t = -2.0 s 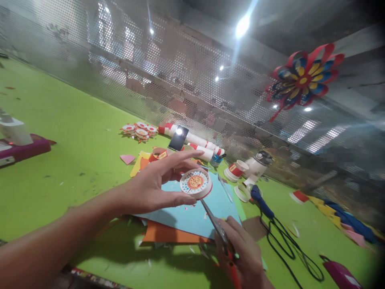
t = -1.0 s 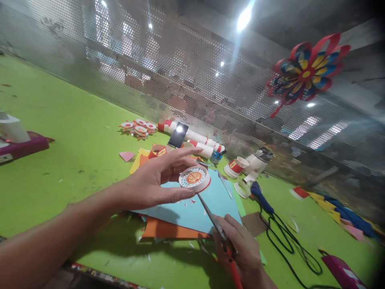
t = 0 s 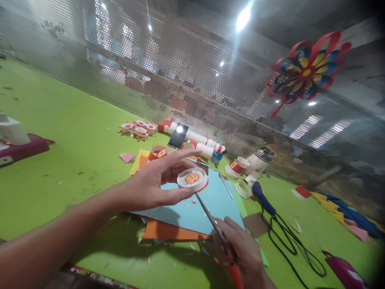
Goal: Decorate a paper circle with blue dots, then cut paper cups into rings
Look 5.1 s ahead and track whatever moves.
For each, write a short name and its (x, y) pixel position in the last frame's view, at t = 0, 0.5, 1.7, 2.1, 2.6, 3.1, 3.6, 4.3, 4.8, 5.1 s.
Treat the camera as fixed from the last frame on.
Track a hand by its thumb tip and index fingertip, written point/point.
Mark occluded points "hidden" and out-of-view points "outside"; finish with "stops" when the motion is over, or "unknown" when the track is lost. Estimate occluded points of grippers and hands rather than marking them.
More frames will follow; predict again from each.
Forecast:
left hand: (193, 192)/(203, 152) (192, 194)/(202, 153) (187, 190)/(199, 149) (185, 190)/(198, 148) (183, 193)/(204, 158) (180, 196)/(207, 167) (178, 196)/(205, 157) (185, 195)/(204, 163) (181, 196)/(197, 171) (181, 193)/(195, 168)
right hand: (215, 239)/(212, 219) (220, 243)/(213, 221) (217, 235)/(211, 221) (220, 236)/(211, 224) (218, 239)/(209, 228) (220, 241)/(210, 227) (215, 238)/(210, 239) (219, 241)/(212, 244) (224, 244)/(216, 250) (219, 238)/(209, 234)

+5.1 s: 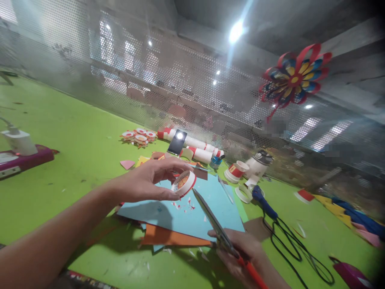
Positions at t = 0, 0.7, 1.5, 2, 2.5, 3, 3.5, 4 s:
white and red paper cup base: (184, 184) (189, 185) (190, 185) (189, 186) (189, 183) (197, 204) (200, 220) (202, 224)
large scissors with orange handle: (225, 239) (222, 236) (222, 235) (223, 240) (230, 232) (248, 221) (234, 219) (233, 231)
left hand: (178, 196)/(191, 171) (192, 200)/(196, 174) (192, 198)/(196, 173) (191, 196)/(197, 176) (190, 194)/(193, 172) (198, 213)/(205, 197) (198, 232)/(215, 213) (199, 236)/(217, 221)
right hand: (218, 242)/(208, 238) (215, 245)/(212, 223) (220, 245)/(216, 222) (217, 241)/(209, 234) (225, 233)/(215, 223) (229, 229)/(229, 209) (212, 228)/(216, 207) (216, 234)/(220, 217)

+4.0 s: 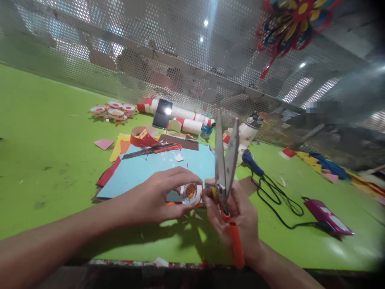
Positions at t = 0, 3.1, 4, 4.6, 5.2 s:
white and red paper cup base: (191, 193) (160, 168) (161, 163) (166, 155) (166, 150)
large scissors with orange handle: (223, 194) hidden hidden hidden (214, 200)
left hand: (189, 204)/(206, 188) (161, 153)/(176, 170) (163, 150)/(180, 162) (164, 166)/(179, 145) (171, 163)/(173, 131)

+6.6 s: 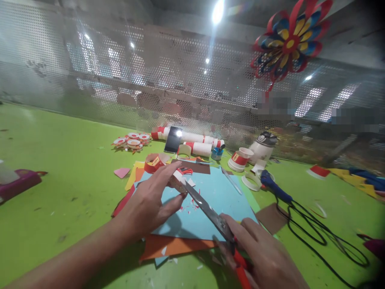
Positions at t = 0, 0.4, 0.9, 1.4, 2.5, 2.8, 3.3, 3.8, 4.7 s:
white and red paper cup base: (179, 182) (180, 182) (180, 182) (179, 182) (179, 183) (180, 184) (198, 216) (191, 205) (183, 199)
large scissors with orange handle: (226, 230) (228, 233) (229, 233) (227, 229) (237, 231) (250, 221) (230, 206) (230, 206) (239, 225)
left hand: (178, 192)/(183, 162) (181, 191)/(183, 161) (181, 193)/(183, 162) (180, 191)/(184, 163) (176, 191)/(185, 165) (181, 196)/(186, 166) (195, 228)/(205, 211) (189, 220)/(200, 199) (184, 199)/(196, 180)
right hand: (232, 246)/(222, 219) (237, 248)/(224, 217) (237, 249)/(223, 219) (236, 249)/(224, 217) (239, 242)/(226, 224) (244, 226)/(237, 209) (214, 218)/(210, 197) (214, 217)/(212, 198) (245, 251)/(220, 224)

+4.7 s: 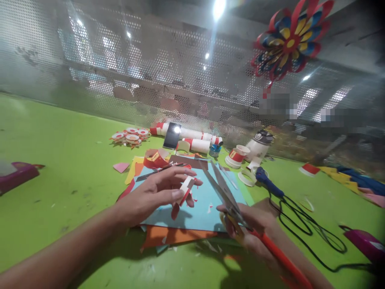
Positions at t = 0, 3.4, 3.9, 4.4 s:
white and red paper cup base: (184, 193) (168, 202) stops
large scissors with orange handle: (235, 216) (229, 241) stops
left hand: (185, 192)/(196, 175) (173, 185)/(183, 196) stops
right hand: (241, 238)/(217, 216) (250, 248)/(218, 271) unknown

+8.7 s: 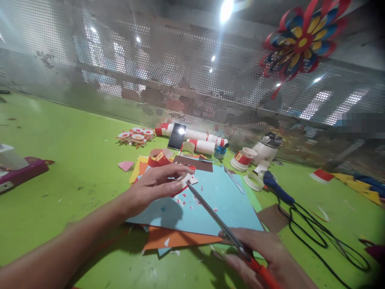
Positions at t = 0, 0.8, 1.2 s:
white and red paper cup base: (182, 181) (182, 171) (181, 172)
large scissors with orange handle: (235, 242) (234, 229) (228, 225)
left hand: (184, 185)/(192, 177) (188, 184)/(189, 159) (186, 181)/(188, 159)
right hand: (225, 251)/(227, 258) (232, 238)/(218, 223) (236, 239)/(222, 212)

